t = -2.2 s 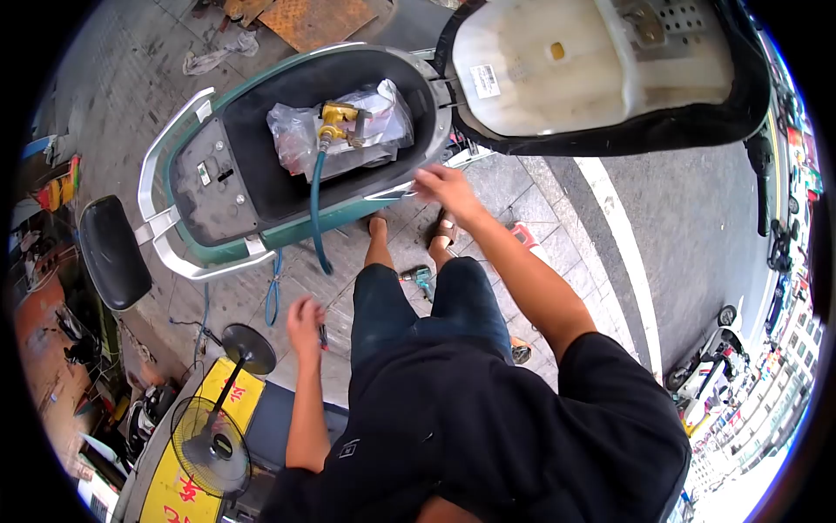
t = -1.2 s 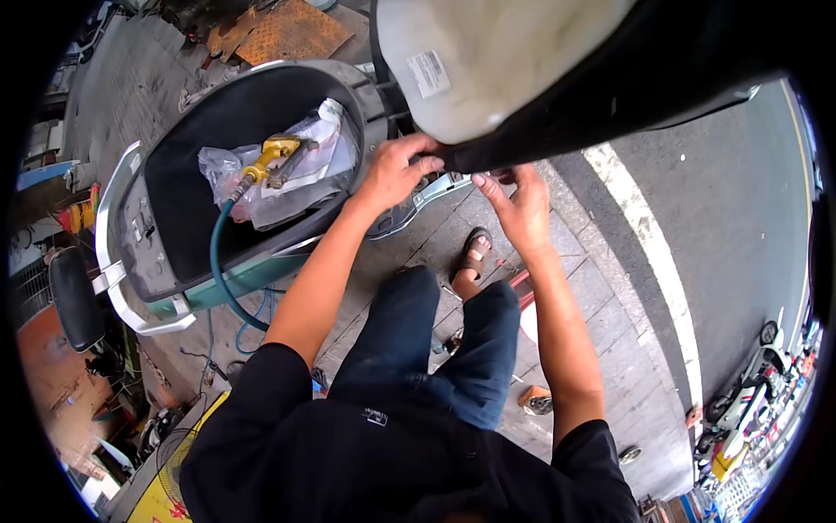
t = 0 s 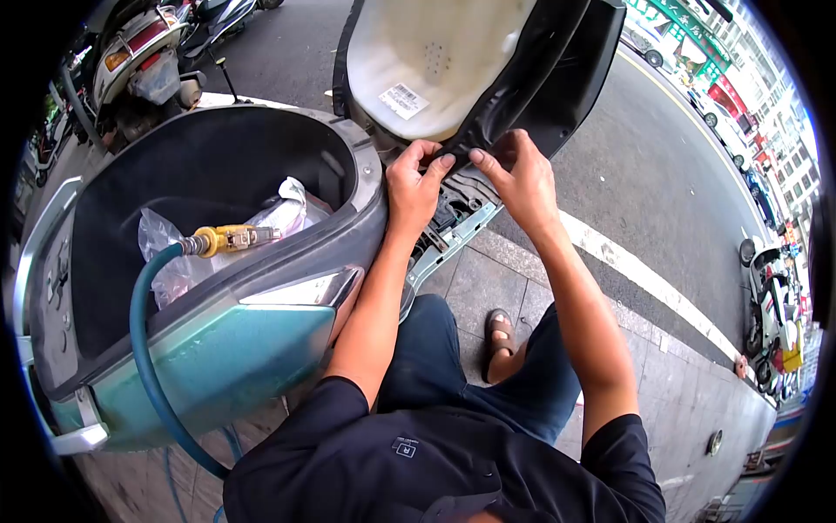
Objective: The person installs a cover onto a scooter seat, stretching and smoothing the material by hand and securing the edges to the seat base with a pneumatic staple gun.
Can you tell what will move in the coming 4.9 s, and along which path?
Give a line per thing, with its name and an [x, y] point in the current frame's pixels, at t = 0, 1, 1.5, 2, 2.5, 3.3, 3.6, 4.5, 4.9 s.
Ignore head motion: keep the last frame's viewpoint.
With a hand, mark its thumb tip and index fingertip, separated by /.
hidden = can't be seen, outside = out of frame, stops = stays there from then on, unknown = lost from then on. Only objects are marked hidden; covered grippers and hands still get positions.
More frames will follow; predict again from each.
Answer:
scooter seat with black and silver cover: [451, 63] [489, 35] [483, 19] [477, 25] [481, 28] [502, 50] [515, 64] outside outside
yellow pneumatic staple gun with hose: [232, 238] [232, 238] [232, 238] [232, 238] [232, 238] [232, 238] [232, 238] [232, 238] [217, 231]
left hand: [451, 156]/[443, 154] [442, 177]/[462, 173] [441, 176]/[458, 170] [439, 176]/[454, 166] [427, 169]/[447, 161] [435, 167]/[440, 160] [436, 165]/[440, 160] [440, 157]/[444, 168] [447, 152]/[450, 160]
right hand: [472, 154]/[503, 148] [464, 154]/[498, 151] [449, 162]/[441, 144] [443, 153]/[438, 145] [442, 152]/[440, 141] [430, 160]/[429, 152] [427, 153]/[423, 148] [149, 241]/[184, 215] [203, 265]/[219, 253]

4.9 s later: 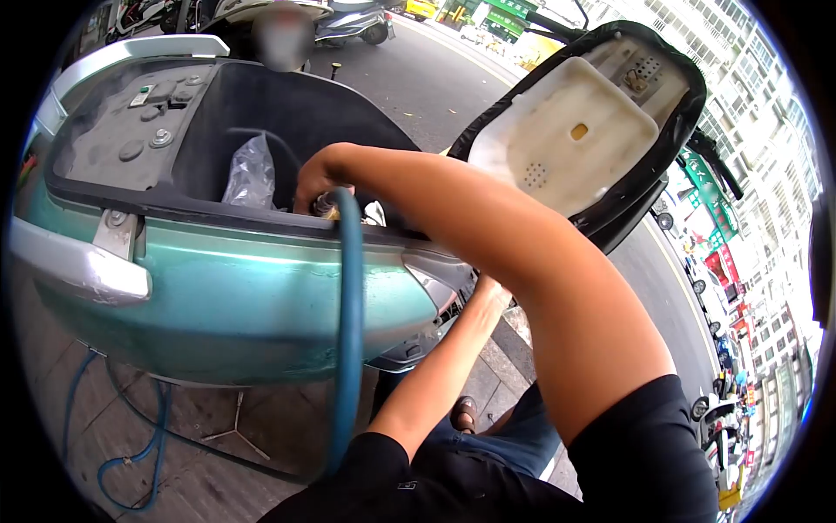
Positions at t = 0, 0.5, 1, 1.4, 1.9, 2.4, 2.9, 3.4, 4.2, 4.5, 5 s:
scooter seat with black and silver cover: [585, 131] [551, 166] [576, 151] [576, 153] [575, 155] [572, 172] [569, 176] [577, 164] [571, 154] stops
yellow pneumatic staple gun with hose: [327, 205] [599, 164] [546, 248] [535, 248] [539, 245] [559, 356] [453, 396] hidden hidden hidden hidden
left hand: [513, 247]/[514, 253] [516, 251]/[515, 259] [515, 251]/[517, 255] [516, 252]/[520, 253] [515, 250]/[518, 254] [510, 251]/[517, 258] [538, 266]/[545, 264] [538, 256]/[553, 260] [540, 255]/[553, 253] [543, 250]/[552, 245] [546, 245]/[549, 245]
right hand: [301, 224]/[316, 224] [594, 152]/[585, 151] [541, 259]/[549, 252] [524, 249]/[536, 257] [537, 254]/[548, 258] [562, 351]/[560, 349] [449, 386]/[442, 390] [560, 249]/[555, 230] [557, 242]/[551, 233] [553, 239]/[550, 230] [550, 235]/[551, 229]

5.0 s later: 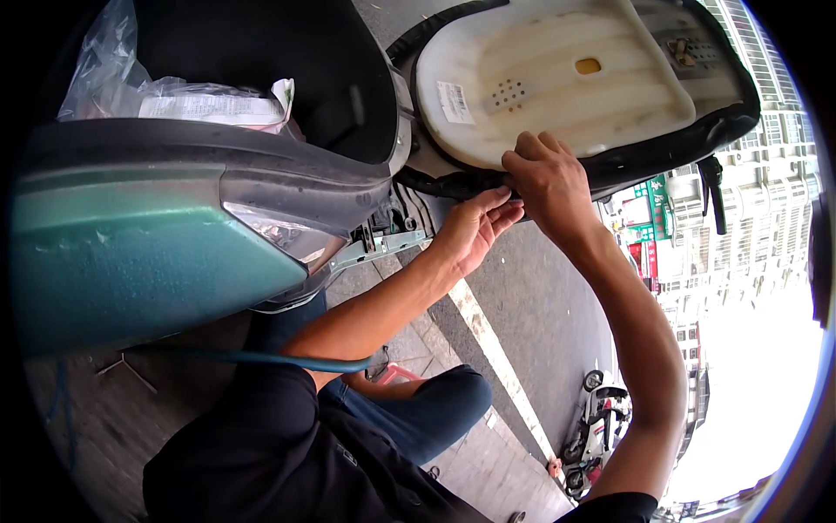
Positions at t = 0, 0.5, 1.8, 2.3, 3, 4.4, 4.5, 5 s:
scooter seat with black and silver cover: [575, 85] [570, 104] [577, 101] [579, 105] [569, 110] [606, 238] [606, 236] outside
yellow pneumatic staple gun with hose: hidden hidden hidden [634, 283] [537, 200] [477, 248] [477, 243] [475, 238]
left hand: [503, 190]/[507, 191] [494, 186]/[499, 191] [500, 188]/[495, 196] [503, 186]/[495, 192] [501, 185]/[503, 187] [621, 208]/[653, 156] [620, 200]/[655, 156] unknown
right hand: [515, 179]/[519, 172] [461, 281]/[459, 279] [381, 285]/[374, 286] [629, 289]/[622, 284] [529, 231]/[543, 237] [469, 234]/[464, 236] [469, 230]/[463, 232] [467, 225]/[463, 227]

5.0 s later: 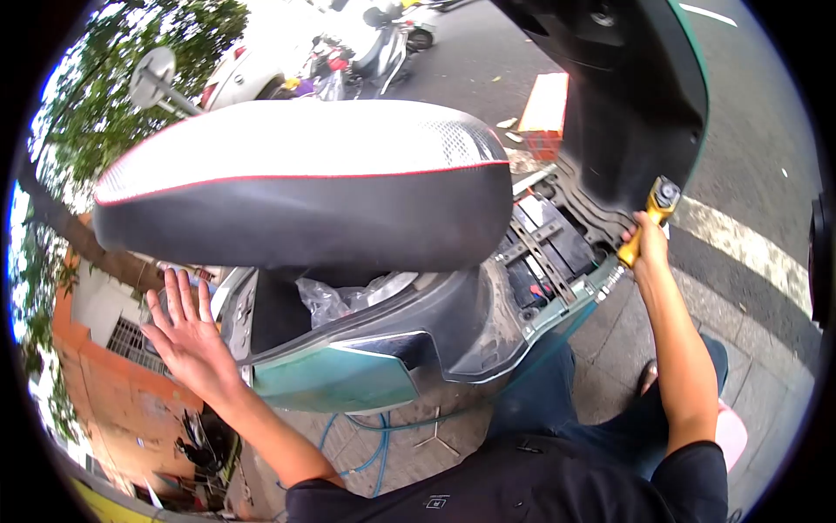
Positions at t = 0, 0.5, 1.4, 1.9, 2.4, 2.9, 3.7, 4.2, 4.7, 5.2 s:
scooter seat with black and silver cover: [313, 183] [324, 249] [360, 247] [360, 247] [360, 247] [360, 247] [327, 275] [326, 285] [324, 283] [331, 275]
yellow pneumatic staple gun with hose: [649, 220] [649, 232] [671, 239] [595, 202] [542, 214] [576, 209] [443, 115] stops
left hand: [147, 321]/[157, 286] [190, 361]/[209, 368] [340, 158]/[349, 173] [343, 165]/[355, 168] [301, 200]/[300, 185] [345, 174]/[342, 191] [350, 182]/[350, 197] [348, 185]/[350, 201] [349, 180]/[350, 195] [356, 179]/[357, 195]
right hand: [636, 212]/[638, 216] [644, 219]/[644, 226] [661, 229]/[660, 235] [602, 225]/[598, 220] [548, 234]/[562, 239] [591, 214]/[594, 226] [353, 183]/[368, 185] [358, 190]/[371, 197] [357, 188]/[374, 197] [361, 179]/[379, 187]

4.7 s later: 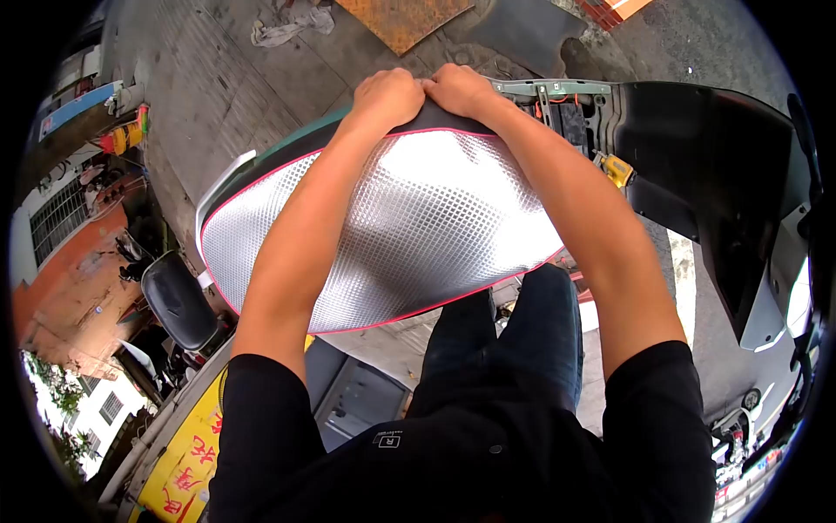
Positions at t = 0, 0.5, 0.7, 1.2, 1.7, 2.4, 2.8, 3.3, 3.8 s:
scooter seat with black and silver cover: [385, 220] [396, 216] [395, 220] [403, 219] [398, 214] [398, 216] [400, 212] [408, 211] [393, 217]
left hand: [417, 81]/[405, 87] [431, 85]/[417, 93] [433, 84]/[417, 93] [456, 88]/[430, 86] [450, 77]/[424, 87] [431, 70]/[414, 71] [437, 66]/[415, 79] [461, 78]/[433, 73] [461, 71]/[433, 82]
right hand: [421, 84]/[434, 88] [432, 76]/[446, 79] [441, 90]/[452, 92] [435, 87]/[445, 87] [447, 75]/[455, 72] [440, 86]/[446, 87] [438, 85]/[446, 89] [435, 86]/[438, 85] [425, 89]/[431, 85]

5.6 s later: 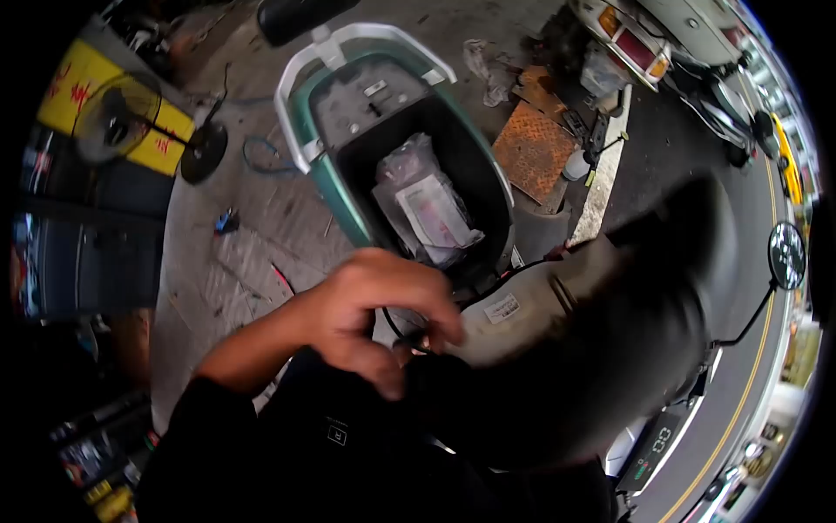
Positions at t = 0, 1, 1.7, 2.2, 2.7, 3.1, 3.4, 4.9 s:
scooter seat with black and silver cover: [575, 333] [560, 389] [548, 385] [514, 390] [531, 373] [536, 379] [522, 373] [521, 357]
yellow pneumatic staple gun with hose: hidden hidden hidden hidden hidden [448, 325] [495, 249] [525, 248]
left hand: [341, 318]/[390, 288] [550, 279]/[559, 270] [550, 280]/[557, 274] [551, 278]/[556, 278] [550, 278]/[552, 271] [549, 282]/[565, 270] [549, 280]/[563, 281] [553, 280]/[565, 286]
right hand: [576, 258]/[566, 251] [583, 259]/[571, 254] [543, 373]/[538, 371] [440, 405]/[435, 400] [455, 378]/[451, 371] [470, 331]/[470, 318] [525, 269]/[527, 262] [541, 260]/[543, 260]

